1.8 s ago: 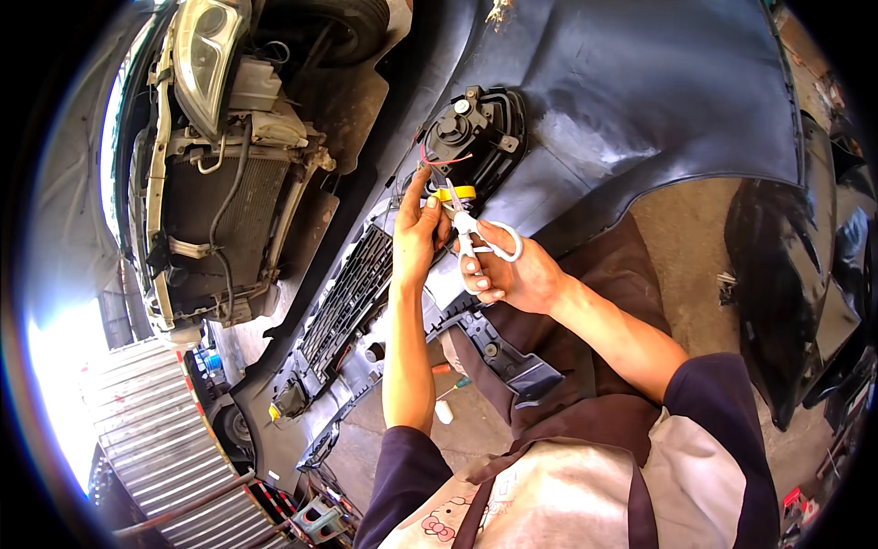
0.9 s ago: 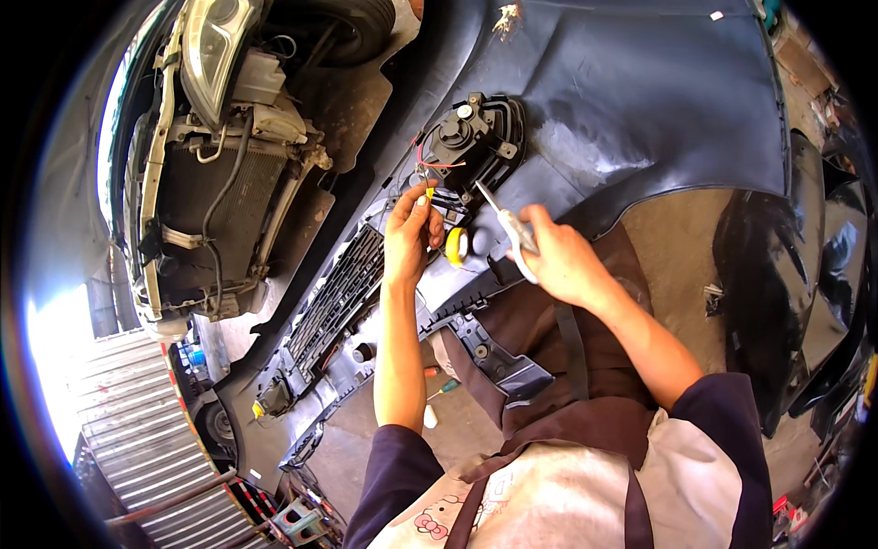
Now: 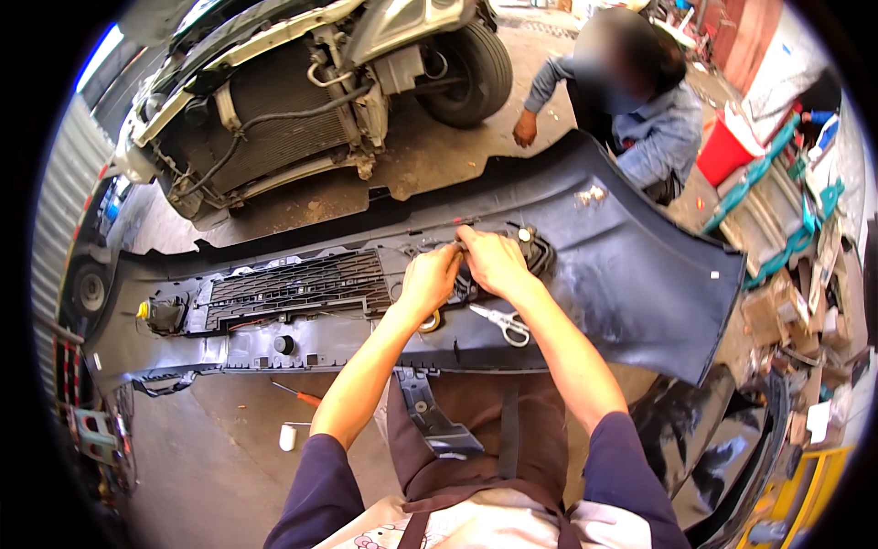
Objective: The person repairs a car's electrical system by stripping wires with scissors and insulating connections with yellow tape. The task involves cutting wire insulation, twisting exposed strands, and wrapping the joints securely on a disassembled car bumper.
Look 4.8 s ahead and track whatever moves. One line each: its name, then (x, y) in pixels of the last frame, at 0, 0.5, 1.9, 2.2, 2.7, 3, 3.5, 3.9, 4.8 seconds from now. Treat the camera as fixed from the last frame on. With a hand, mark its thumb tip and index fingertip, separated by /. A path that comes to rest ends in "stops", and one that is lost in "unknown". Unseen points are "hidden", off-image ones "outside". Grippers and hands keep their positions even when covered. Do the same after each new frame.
red fog lamp wire: (464, 226) (468, 246) (484, 244) (483, 245) (494, 243) (496, 243) (485, 247) stops
black wire with yellow-taped joint: (454, 244) (450, 249) (452, 260) stops
long thin dark wire with red tip: hidden hidden hidden hidden hidden hidden hidden (380, 307) (419, 302)
left hand: (459, 258)/(454, 253) (460, 256)/(459, 242) (447, 270)/(443, 266) (440, 291)/(418, 265) (414, 272)/(417, 260) (405, 274)/(400, 259) (391, 282)/(389, 269) (377, 303)/(376, 297) (399, 264)/(399, 275)
right hand: (472, 251)/(469, 240) (470, 255)/(476, 242) (478, 260)/(484, 240) (484, 271)/(488, 262) (509, 256)/(503, 260) (511, 256)/(502, 263) (521, 255)/(502, 262) (507, 283)/(496, 289) (444, 316)/(443, 310)

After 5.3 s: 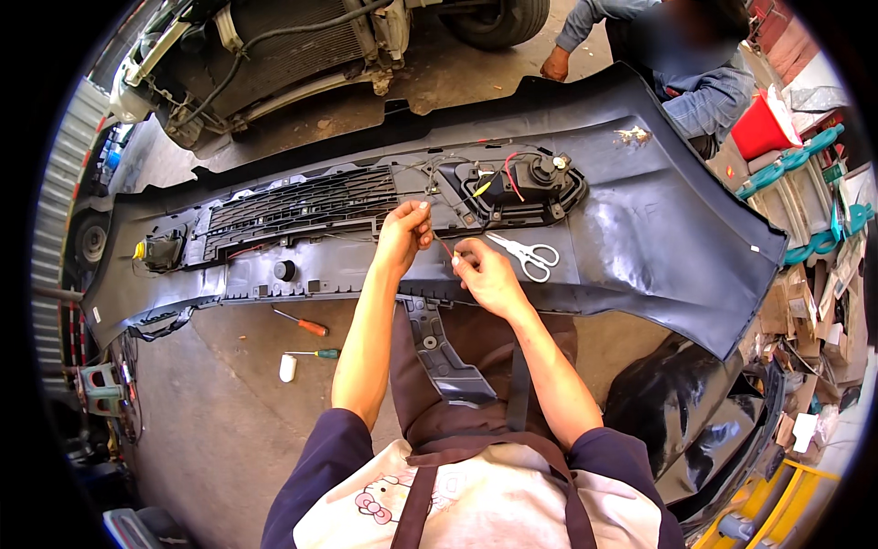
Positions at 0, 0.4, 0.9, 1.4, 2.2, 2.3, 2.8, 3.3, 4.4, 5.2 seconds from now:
red fog lamp wire: (510, 174) (507, 172) (511, 166) (525, 158) (514, 179) (517, 178) (513, 172) (518, 170) (513, 164) (515, 158)
black wire with yellow-taped joint: (481, 188) (481, 188) (478, 149) (473, 168) (480, 162) stops
long thin dark wire with red tip: (438, 237) (420, 236) (439, 134) (444, 155) (442, 149) (440, 162) (412, 175) (445, 188) (505, 181) (523, 176)
left hand: (424, 203)/(423, 215) (419, 208)/(414, 210) (437, 139)/(431, 130) (456, 169)/(449, 157) (440, 144)/(443, 148) (437, 147)/(443, 151) (386, 189)/(402, 177) (436, 216)/(437, 191) (502, 193)/(509, 177) (515, 185)/(521, 170)
right hand: (454, 259)/(458, 253) (506, 216)/(515, 207) (521, 188)/(516, 190) (543, 170)/(533, 173) (527, 210)/(520, 210) (530, 209)/(523, 209) (525, 195)/(518, 195) (531, 185)/(521, 188) (529, 184)/(528, 182) (533, 186)/(538, 186)

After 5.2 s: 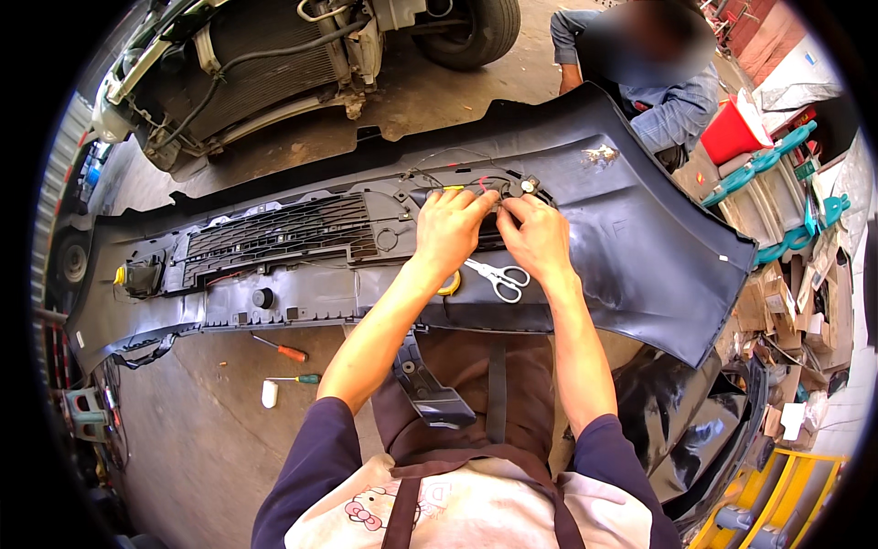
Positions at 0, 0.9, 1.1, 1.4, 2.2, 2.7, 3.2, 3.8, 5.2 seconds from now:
right hand: (503, 211)/(508, 211) (504, 200)/(504, 201) (512, 194)/(516, 188) (504, 200)/(502, 186) (496, 205)/(490, 210) (498, 214)/(499, 203) (498, 200)/(497, 205) (499, 204)/(504, 196) (496, 201)/(497, 203)

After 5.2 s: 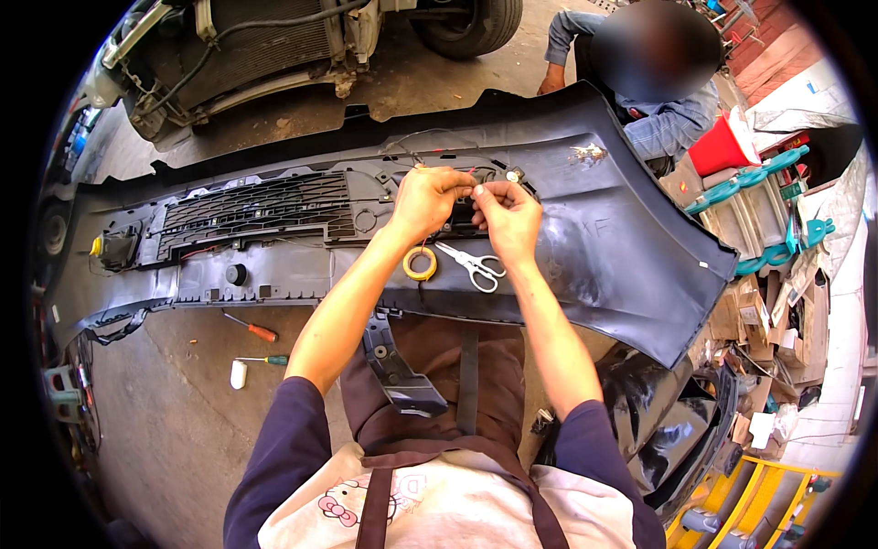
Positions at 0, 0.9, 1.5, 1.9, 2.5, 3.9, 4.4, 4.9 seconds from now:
red fog lamp wire: (475, 176) (473, 174) (468, 176) (470, 177) (472, 177) (462, 188) stops
long thin dark wire with red tip: (473, 189) (470, 184) (466, 194) (467, 191) (469, 192) (442, 217) stops
left hand: (464, 190)/(467, 183) (463, 186)/(465, 178) (458, 192)/(460, 184) (460, 190)/(462, 182) (461, 195)/(464, 185) (437, 222)/(444, 197) (444, 225)/(443, 210) (441, 221)/(440, 208)
right hand: (479, 189)/(481, 191) (479, 188)/(483, 181) (471, 200)/(470, 201) (472, 199)/(482, 195) (475, 189)/(474, 192) (452, 216)/(447, 218) stops

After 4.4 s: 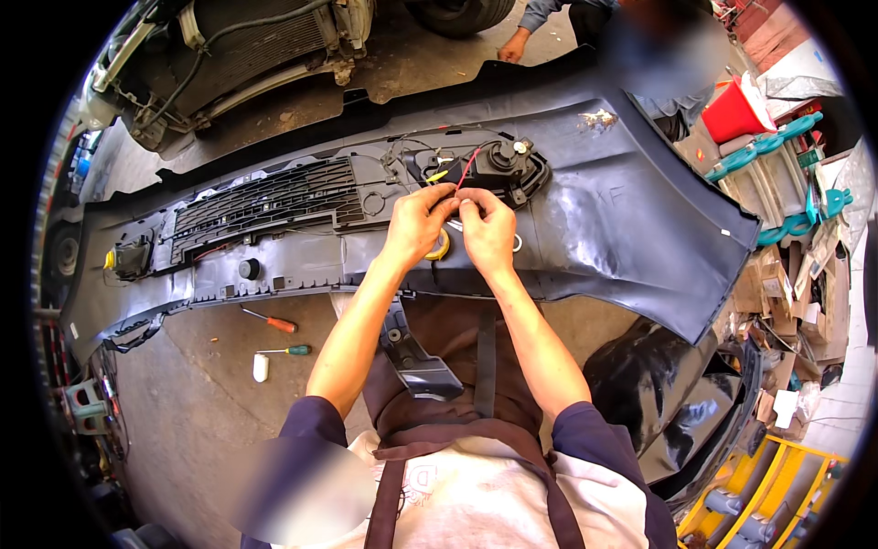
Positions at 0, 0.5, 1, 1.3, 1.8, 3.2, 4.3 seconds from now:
roll of yellow tape: (436, 246) (436, 246) (436, 246) (436, 246) (436, 246) (456, 227) (488, 216)
long thin dark wire with red tip: (456, 196) (452, 193) (452, 186) (446, 185) (447, 185) (444, 183) (456, 187)
left hand: (453, 201)/(451, 186) (450, 197)/(448, 184) (450, 195)/(444, 186) (447, 196)/(442, 189) (444, 193)/(442, 189) (440, 177)/(442, 181) (457, 196)/(456, 178)
right hand: (465, 199)/(459, 195) (466, 195)/(459, 190) (468, 185)/(465, 177) (456, 189)/(453, 181) (456, 189)/(456, 184) (477, 234)/(469, 226) (521, 223)/(499, 216)

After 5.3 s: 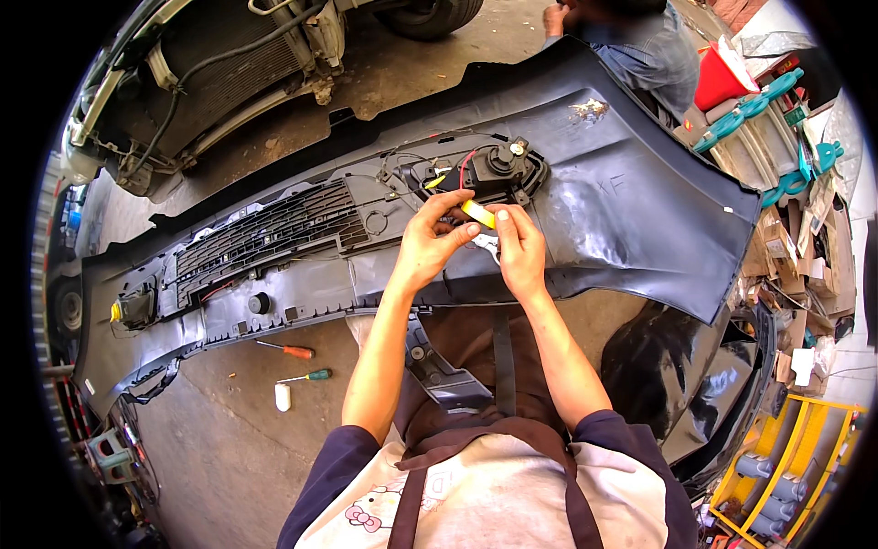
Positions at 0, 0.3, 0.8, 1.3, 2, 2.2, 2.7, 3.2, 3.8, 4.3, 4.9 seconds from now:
roll of yellow tape: (479, 214) (472, 216) (476, 217) (456, 216) (477, 222) (478, 222) (485, 214) (487, 211) stops
left hand: (478, 231)/(466, 189) (465, 222)/(455, 183) (464, 219)/(459, 191) (433, 182)/(459, 192) (472, 223)/(465, 196) (469, 219)/(464, 203) (466, 216)/(467, 207) (466, 209)/(467, 200) (466, 211)/(465, 206) (460, 206)/(455, 201) (472, 208)/(465, 188)
right hand: (500, 211)/(488, 213) (483, 239)/(483, 214) (477, 232)/(486, 208) (462, 237)/(469, 210) (469, 235)/(475, 210) (468, 236)/(474, 211) (475, 232)/(483, 212) (478, 229)/(486, 214) (478, 230)/(487, 212) stops

